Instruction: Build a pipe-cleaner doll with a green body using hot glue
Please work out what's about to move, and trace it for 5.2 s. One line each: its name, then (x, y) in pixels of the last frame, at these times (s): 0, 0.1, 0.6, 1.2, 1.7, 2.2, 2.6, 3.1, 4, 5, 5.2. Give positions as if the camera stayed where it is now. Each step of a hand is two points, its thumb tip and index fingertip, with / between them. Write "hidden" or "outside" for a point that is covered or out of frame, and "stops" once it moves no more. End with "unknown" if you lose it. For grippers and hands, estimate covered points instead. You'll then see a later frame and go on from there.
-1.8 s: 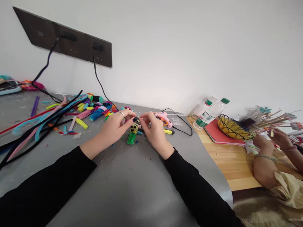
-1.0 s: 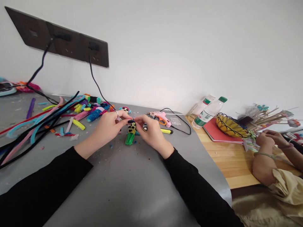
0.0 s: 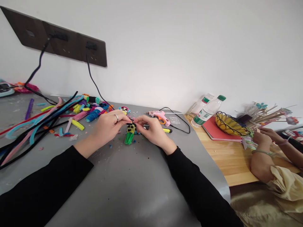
left hand: (128, 118)/(129, 124) (128, 118)/(129, 124) (129, 119)/(131, 126) (132, 114)/(131, 119) (133, 118)/(130, 119) (130, 119)/(129, 122) (131, 118)/(129, 122) (126, 117)/(127, 121) (131, 116)/(128, 118) (132, 116)/(128, 123) (130, 113)/(128, 117)

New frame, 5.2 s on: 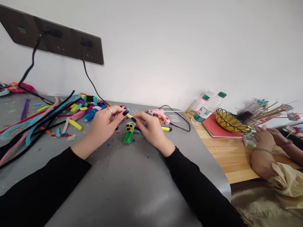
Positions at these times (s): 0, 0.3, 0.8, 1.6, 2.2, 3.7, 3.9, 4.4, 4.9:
pale yellow pipe cleaner: (130, 116) (130, 117) (131, 119) (131, 120) (136, 123) (144, 115) stops
left hand: (128, 112)/(126, 117) (128, 113)/(128, 115) (128, 115)/(129, 119) (129, 116)/(129, 121) (126, 116)/(127, 119) (129, 120)/(132, 122) (130, 120)/(133, 122) (130, 120)/(134, 121) (135, 118)/(134, 125)
right hand: (134, 119)/(131, 122) (134, 119)/(131, 120) (130, 121)/(132, 123) (130, 123)/(134, 124) (135, 116)/(135, 117) (132, 118)/(136, 118) (133, 117)/(136, 118) stops

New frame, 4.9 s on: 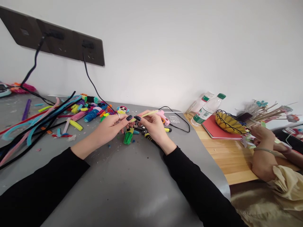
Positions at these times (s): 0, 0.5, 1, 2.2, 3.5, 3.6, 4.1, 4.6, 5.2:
pale yellow pipe cleaner: (144, 115) (137, 113) (132, 117) (130, 114) (115, 112) (114, 114) (114, 105) (115, 103) (111, 98)
yellow and black snips: (149, 132) (149, 132) (149, 132) (149, 132) (149, 132) (148, 132) (151, 128) (155, 113) (130, 117)
left hand: (135, 119)/(134, 125) (130, 117)/(130, 121) (131, 117)/(130, 122) (131, 112)/(129, 119) (115, 103)/(114, 108) (115, 103)/(114, 107) (117, 108)/(114, 102) (118, 106)/(115, 103) (115, 103)/(112, 98)
right hand: (135, 117)/(137, 118) (138, 117)/(134, 114) (138, 118)/(133, 118) (137, 118)/(132, 118) (148, 134)/(152, 134) (152, 139)/(153, 135) (155, 134)/(161, 132) (169, 115)/(164, 113) (149, 128)/(141, 120)

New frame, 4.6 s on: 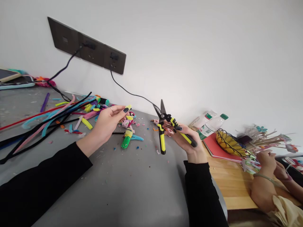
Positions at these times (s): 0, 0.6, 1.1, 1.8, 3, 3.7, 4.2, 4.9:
pale yellow pipe cleaner: (128, 108) (126, 104) (128, 105) (131, 108) (123, 120) (126, 114) (122, 110) (121, 115)
yellow and black snips: (167, 124) (149, 126) (151, 132) (147, 130) (146, 135) (146, 134) (157, 128) (166, 126)
left hand: (131, 112)/(127, 108) (129, 109)/(126, 104) (130, 107)/(125, 107) (133, 110)/(129, 110) (135, 112)/(133, 117) (130, 111)/(126, 116) (123, 108)/(121, 110) (126, 111)/(124, 112)
right hand: (176, 128)/(171, 125) (158, 137)/(150, 129) (150, 143)/(145, 127) (143, 137)/(145, 128) (146, 143)/(145, 137) (146, 144)/(143, 135) (150, 134)/(152, 122) (162, 130)/(159, 119)

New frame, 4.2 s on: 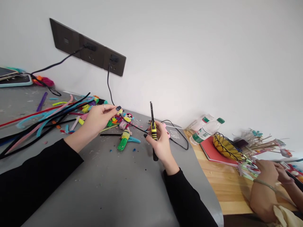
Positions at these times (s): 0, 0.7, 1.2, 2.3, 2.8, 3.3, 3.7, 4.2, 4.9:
pale yellow pipe cleaner: (120, 112) (118, 116) (110, 148) (101, 135) (112, 194) outside (106, 226) (116, 222) (120, 222)
yellow and black snips: (154, 131) (163, 129) (161, 127) (161, 162) (166, 165) stops
left hand: (121, 109)/(119, 111) (124, 112)/(122, 113) (109, 145)/(109, 148) (87, 142)/(94, 140) (77, 216)/(96, 203) outside outside (101, 222)/(108, 226) (106, 225)/(118, 225)
right hand: (147, 136)/(150, 124) (159, 133)/(157, 121) (158, 129)/(150, 120) (162, 170)/(162, 153) (142, 200)/(134, 183) (133, 223)/outside (126, 224)/outside (133, 220)/outside (134, 222)/outside

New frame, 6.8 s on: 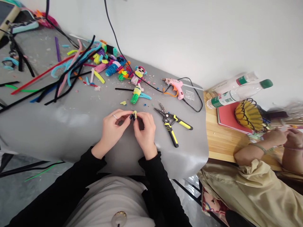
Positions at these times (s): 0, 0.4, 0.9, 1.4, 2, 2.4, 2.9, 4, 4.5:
pale yellow pipe cleaner: (135, 115) (133, 114) (137, 117) (131, 123) (133, 117) stops

